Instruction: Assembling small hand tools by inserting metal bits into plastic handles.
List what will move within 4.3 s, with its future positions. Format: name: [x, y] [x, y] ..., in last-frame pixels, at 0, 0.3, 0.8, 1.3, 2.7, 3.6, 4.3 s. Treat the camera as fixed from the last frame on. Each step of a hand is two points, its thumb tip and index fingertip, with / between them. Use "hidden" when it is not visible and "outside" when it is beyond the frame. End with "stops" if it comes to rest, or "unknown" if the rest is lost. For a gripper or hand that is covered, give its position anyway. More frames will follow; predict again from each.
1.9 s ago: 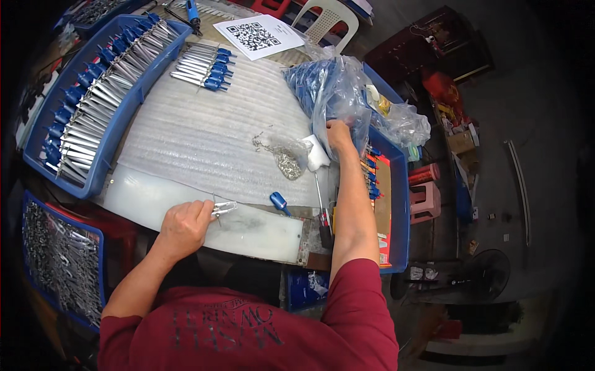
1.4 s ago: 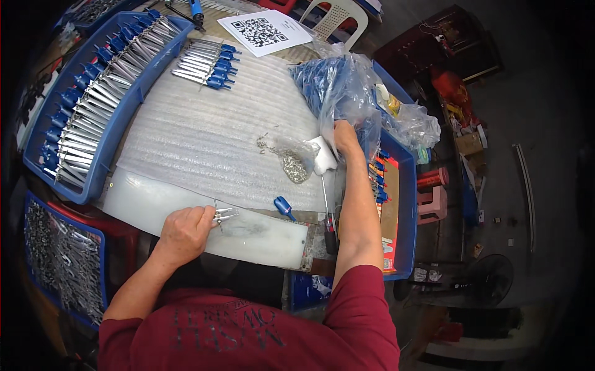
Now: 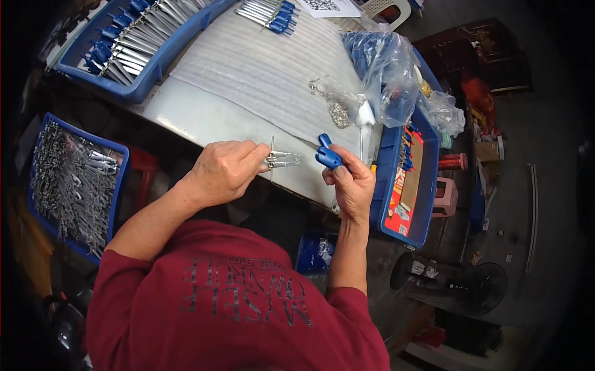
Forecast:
silver metal tool body with cross pin: [276, 160] [277, 173] [274, 183] [270, 191] [268, 204] [271, 199] [271, 195]
blue plastic handle cap: [328, 159] [313, 178] [308, 188] [291, 193] [285, 205] [289, 198] [289, 195]
left hand: [259, 167]/[265, 153] [260, 180]/[265, 165] [256, 190]/[261, 175] [257, 197]/[263, 183] [259, 210]/[263, 196] [261, 204]/[265, 189] [261, 203]/[266, 186]
right hand: [336, 168]/[332, 147] [319, 188]/[316, 170] [310, 198]/[312, 177] [294, 204]/[295, 182] [278, 215]/[284, 194] [283, 210]/[290, 188] [282, 208]/[291, 186]

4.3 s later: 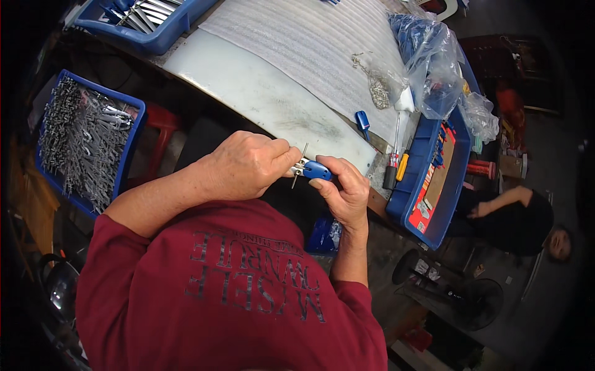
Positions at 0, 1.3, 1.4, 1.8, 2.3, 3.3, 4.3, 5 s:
silver metal tool body with cross pin: [298, 167] [298, 164] [298, 164] [297, 164] [296, 162] [294, 160] [293, 154] [295, 120]
blue plastic handle cap: [317, 171] [316, 168] [316, 168] [314, 168] [313, 167] [312, 164] [312, 158] [316, 123]
left hand: [285, 174]/[294, 157] [284, 172]/[294, 155] [284, 172]/[294, 154] [280, 172]/[289, 155] [281, 171]/[290, 153] [281, 168]/[287, 152] [279, 161]/[288, 144] [285, 127]/[289, 114]
right hand: [308, 183]/[321, 160] [307, 178]/[318, 157] [308, 176]/[320, 157] [307, 178]/[317, 157] [308, 176]/[317, 156] [305, 174]/[314, 153] [305, 175]/[318, 144] [358, 135]/[361, 126]

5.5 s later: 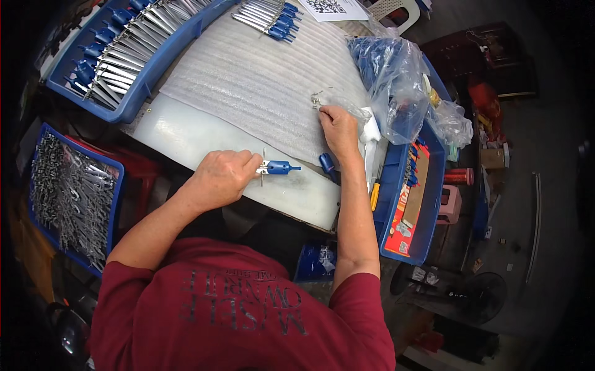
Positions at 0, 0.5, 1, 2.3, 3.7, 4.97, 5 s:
right hand: [322, 114]/[323, 109] [319, 109]/[321, 107] [322, 118]/[325, 120] [291, 165]/[295, 169] [318, 103]/[320, 102] [292, 168]/[295, 169] [291, 168]/[295, 169]

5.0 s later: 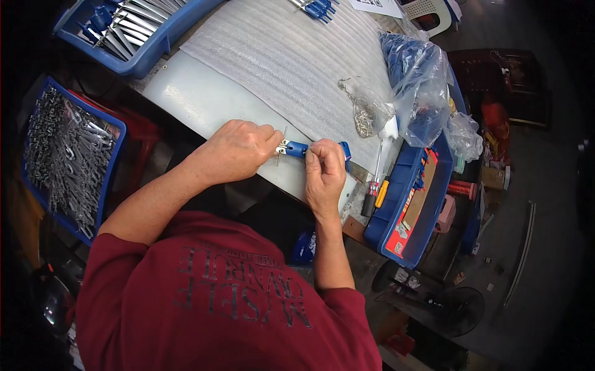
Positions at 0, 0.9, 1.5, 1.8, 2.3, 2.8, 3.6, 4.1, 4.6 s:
silver metal tool body with cross pin: [282, 147] [281, 148] [282, 146] [281, 147] [282, 161] [286, 170] [283, 189] [282, 188] [277, 182]
blue plastic handle cap: [297, 149] [296, 149] [296, 148] [298, 149] [296, 162] [300, 170] [299, 190] [302, 189] [293, 181]
left hand: [270, 153]/[268, 144] [270, 154]/[269, 144] [267, 150]/[266, 144] [272, 152]/[268, 144] [270, 165]/[268, 154] [269, 172]/[273, 157] [267, 186]/[276, 170] [265, 186]/[274, 170] [262, 178]/[267, 167]
right hand: [308, 152]/[312, 153] [306, 157]/[310, 153] [305, 156]/[311, 154] [304, 156]/[313, 150] [305, 161]/[303, 156] [310, 166]/[306, 162] [310, 183]/[308, 181] [323, 176]/[308, 178] [303, 172]/[300, 177]

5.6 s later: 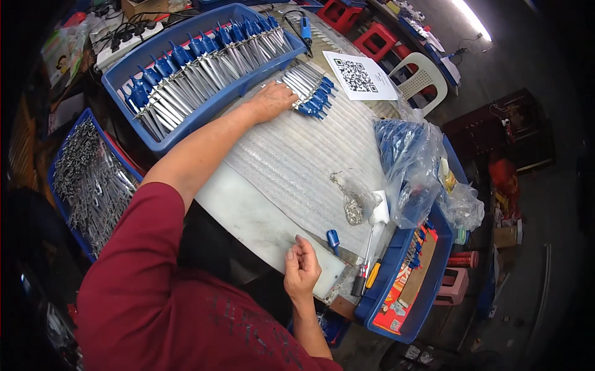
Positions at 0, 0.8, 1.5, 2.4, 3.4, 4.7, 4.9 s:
silver metal tool body with cross pin: [291, 102] [294, 109] [279, 102] [279, 102] [279, 102] hidden hidden
silver metal tool body with cross pin: hidden hidden hidden [95, 188] [84, 190] [251, 250] [252, 250]
left hand: [287, 106]/[292, 102] [290, 106]/[292, 104] [147, 198]/[145, 188] [96, 195]/[90, 188] [69, 185]/[72, 179] [249, 240]/[256, 243] [249, 241]/[253, 244]
right hand: [289, 251]/[297, 239] [294, 252]/[301, 239] [313, 243]/[316, 232] [316, 240]/[320, 229] [311, 244]/[314, 232] [252, 260]/[240, 250] [255, 259]/[242, 250]

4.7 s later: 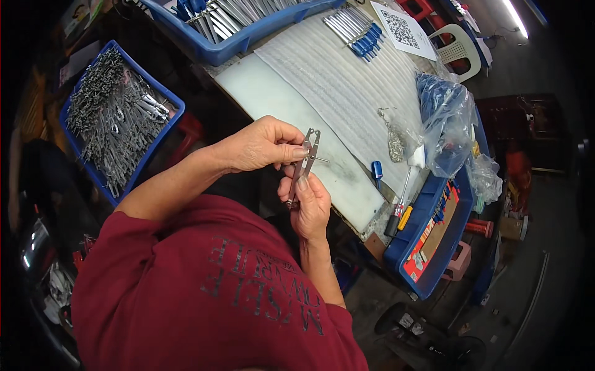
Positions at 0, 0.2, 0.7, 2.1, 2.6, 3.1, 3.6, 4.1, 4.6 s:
silver metal tool body with cross pin: [302, 167] [302, 168] [306, 172] [307, 182] [306, 182] stops
left hand: [307, 153]/[309, 159] [303, 155]/[305, 161] [305, 164]/[309, 168] [306, 174]/[309, 169] [308, 172]/[309, 170] unknown
right hand: [302, 178]/[286, 170] [304, 178]/[288, 169] [314, 176]/[303, 168] [320, 175]/[315, 171] [322, 175]/[315, 172] [319, 174]/[312, 172] [318, 176]/[313, 175] stops

